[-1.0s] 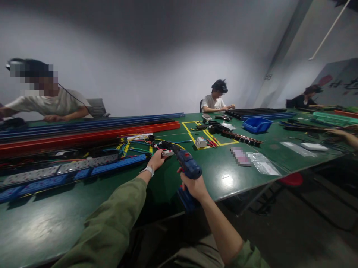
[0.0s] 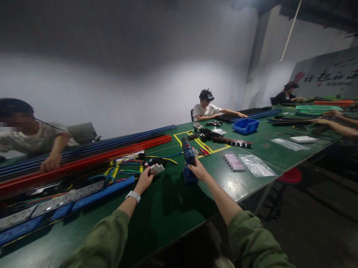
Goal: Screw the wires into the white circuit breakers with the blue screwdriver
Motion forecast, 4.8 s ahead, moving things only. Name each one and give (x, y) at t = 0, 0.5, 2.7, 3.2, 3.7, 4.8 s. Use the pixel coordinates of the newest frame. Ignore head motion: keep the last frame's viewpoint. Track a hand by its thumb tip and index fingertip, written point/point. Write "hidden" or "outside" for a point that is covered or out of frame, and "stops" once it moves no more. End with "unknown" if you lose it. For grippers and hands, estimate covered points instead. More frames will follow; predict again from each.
white circuit breaker: (156, 170) (152, 169) (149, 168) stops
short red wire: hidden hidden hidden hidden (198, 146) (159, 166)
left hand: (156, 172)/(156, 170) (153, 169)/(153, 166) (148, 169)/(151, 166) stops

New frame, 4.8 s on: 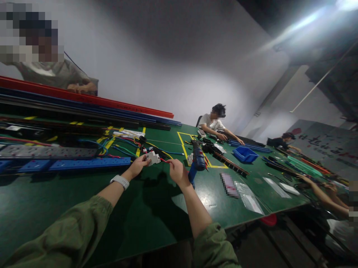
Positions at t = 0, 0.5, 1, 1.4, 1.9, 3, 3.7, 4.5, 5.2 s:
white circuit breaker: (152, 158) (154, 161) (156, 163) (157, 166) (157, 168) (158, 167) stops
short red wire: (165, 161) (166, 162) (167, 166) (166, 169) (165, 169) (165, 169) (165, 165) (165, 164) (168, 165)
left hand: (153, 159)/(154, 156) (154, 162)/(155, 158) (157, 166)/(156, 160) (157, 170)/(155, 166) (159, 172)/(153, 169) (161, 173)/(164, 170) (160, 170)/(165, 167) stops
right hand: (171, 163)/(166, 162) (174, 164)/(167, 161) (175, 169)/(169, 164) (173, 172)/(167, 166) (171, 170)/(166, 169) (171, 171)/(166, 165) (168, 172)/(166, 160) (166, 167)/(165, 158) (196, 175)/(206, 167)

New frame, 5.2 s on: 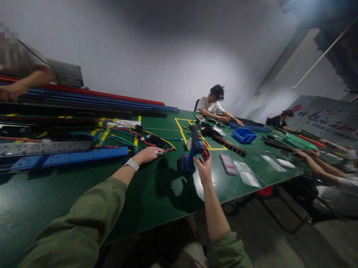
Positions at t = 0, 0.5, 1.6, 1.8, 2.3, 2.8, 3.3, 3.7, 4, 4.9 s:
blue cordless screwdriver: (193, 152) (193, 154) (188, 177) stops
right hand: (196, 158)/(206, 149) (187, 149)/(187, 148) (179, 173)/(180, 170) stops

